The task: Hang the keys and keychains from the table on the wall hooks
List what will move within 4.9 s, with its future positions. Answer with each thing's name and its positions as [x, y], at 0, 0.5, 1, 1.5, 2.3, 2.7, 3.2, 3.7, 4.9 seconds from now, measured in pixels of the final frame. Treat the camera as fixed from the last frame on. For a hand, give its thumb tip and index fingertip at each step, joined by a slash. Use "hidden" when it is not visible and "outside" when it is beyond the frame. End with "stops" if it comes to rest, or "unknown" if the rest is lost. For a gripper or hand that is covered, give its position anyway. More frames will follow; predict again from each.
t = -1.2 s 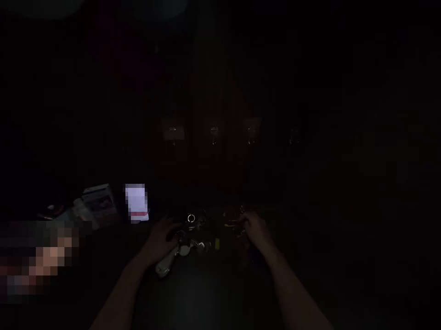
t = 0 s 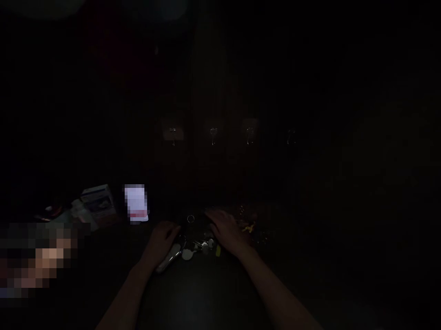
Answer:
small key on a ring with dark fob: [195, 221] [205, 222] [207, 221] [226, 213] [249, 184] [257, 169] [254, 159] hidden [248, 161]
right hand: [212, 225]/[204, 214] [220, 224]/[214, 217] [218, 225]/[216, 220] [228, 214]/[228, 211] [258, 179]/[256, 179] [261, 154]/[266, 149] [254, 144]/[259, 145] [247, 153]/[252, 154] [251, 208]/[248, 208]

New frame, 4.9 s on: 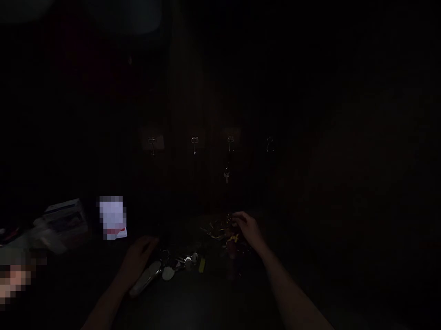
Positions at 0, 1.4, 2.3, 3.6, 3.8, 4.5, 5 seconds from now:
yellow carabiner keychain: [232, 239] [220, 234] [198, 228] [209, 230] [207, 229] [226, 209] [232, 173]
left hand: [157, 239]/[161, 243] [203, 249]/[209, 243] [196, 229]/[203, 230] [207, 241]/[208, 230] [204, 239]/[206, 233] [199, 235]/[203, 231] [196, 237]/[196, 230]
right hand: [235, 217]/[232, 216] [223, 233]/[222, 230] [208, 230]/[205, 222] [217, 221]/[216, 218] [216, 226]/[212, 219] [227, 197]/[226, 198] [235, 162]/[233, 163]

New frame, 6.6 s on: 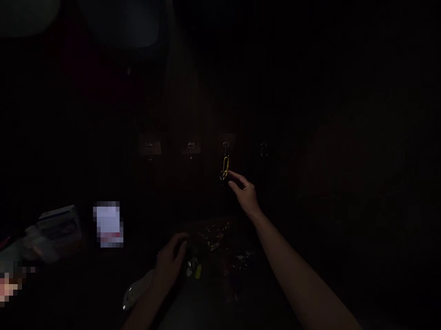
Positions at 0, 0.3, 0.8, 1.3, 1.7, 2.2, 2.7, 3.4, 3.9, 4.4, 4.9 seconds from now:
black-headed key bunch: hidden hidden hidden hidden hidden hidden hidden [166, 241] [180, 254] [178, 249] [145, 206]
left hand: [185, 242]/[189, 237] [181, 241]/[184, 234] [171, 241]/[176, 236] [146, 253]/[153, 247] [140, 249]/[145, 241] [128, 249]/[138, 244] [145, 254]/[147, 256] [157, 241]/[162, 227] [176, 248]/[177, 234] [170, 244]/[173, 234] [149, 192]/[147, 191]
right hand: [229, 181]/[228, 171] [234, 206]/[231, 199] [226, 230]/[221, 229] [220, 235]/[218, 240] [222, 237]/[221, 243] [228, 235]/[228, 243] [227, 237]/[228, 247] [214, 240]/[208, 237] [192, 249]/[190, 240] [191, 250]/[184, 246] [196, 251]/[188, 251]

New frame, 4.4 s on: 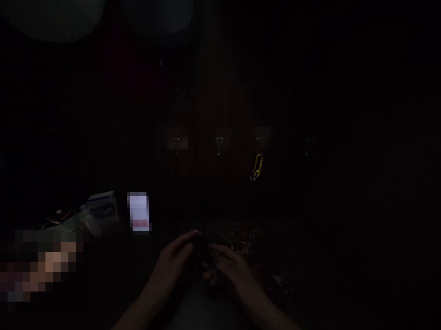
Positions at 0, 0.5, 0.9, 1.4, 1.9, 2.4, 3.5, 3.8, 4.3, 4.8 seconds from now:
black-headed key bunch: [201, 249] [170, 200] [173, 171] [180, 169] stops
dark key on a ring: hidden hidden hidden hidden hidden hidden hidden hidden [187, 238] [197, 251]
left hand: [193, 243]/[196, 232] [175, 188]/[173, 186] [176, 157]/[170, 154] [181, 159]/[174, 156] [182, 171]/[173, 166] [174, 200]/[169, 194] [178, 235]/[181, 221] [177, 236]/[181, 232] [181, 223]/[186, 226] [197, 234]/[202, 241]
right hand: [215, 254]/[207, 247] [220, 255]/[211, 253] [217, 260]/[209, 259] [215, 274]/[207, 270] [212, 279]/[207, 279] [212, 272]/[208, 275] [220, 267]/[211, 268] [221, 267]/[212, 269] [222, 250]/[217, 252] [210, 234]/[205, 232]

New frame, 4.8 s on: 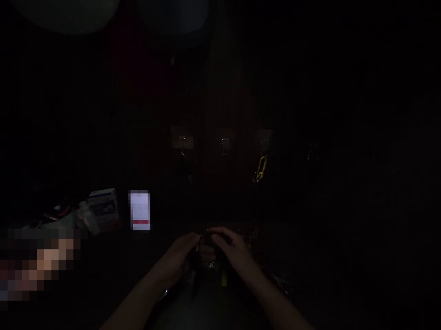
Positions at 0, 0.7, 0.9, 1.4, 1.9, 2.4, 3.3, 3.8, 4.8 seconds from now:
dark key on a ring: [200, 251] [212, 252] [211, 251] [190, 217] [181, 170] [181, 176] [181, 172] stops
left hand: [201, 234]/[205, 241] [213, 253]/[214, 252] [211, 246]/[212, 256] [189, 204]/[188, 206] [183, 158]/[182, 161] [183, 162]/[181, 168] [175, 211]/[171, 209] [177, 237]/[177, 233] [167, 276]/[183, 249]
right hand: [213, 234]/[208, 232] [214, 235]/[217, 245] [213, 235]/[216, 245] [220, 231]/[220, 243] [215, 235]/[217, 247] [216, 237]/[217, 248] [213, 239]/[214, 249] [217, 235]/[218, 245] [214, 243]/[210, 244]

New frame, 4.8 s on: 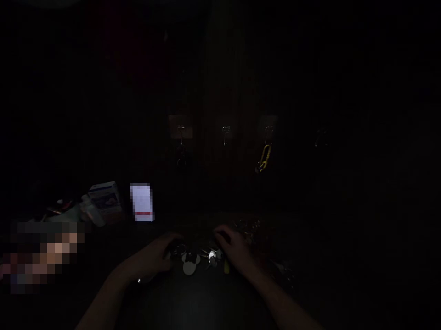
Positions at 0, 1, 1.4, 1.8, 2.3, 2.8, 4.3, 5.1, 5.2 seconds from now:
white fob keychain with round tags: [172, 267] [174, 262] [192, 274] [194, 268] [206, 253] [204, 232] [176, 172] [182, 173] [182, 173]
left hand: [171, 265]/[186, 239] [189, 239]/[188, 242] [197, 236]/[198, 239] [192, 226]/[203, 231] [199, 235]/[213, 241] [194, 239]/[202, 223] [182, 223]/[183, 220] [184, 227]/[186, 225] [184, 227]/[186, 226]
right hand: [217, 233]/[212, 234] [207, 240]/[201, 240] [203, 238]/[202, 244] [204, 234]/[205, 240] [218, 222]/[219, 227] [219, 206]/[220, 211] [181, 146]/[184, 152] [199, 185]/[197, 184] [204, 191]/[201, 191]

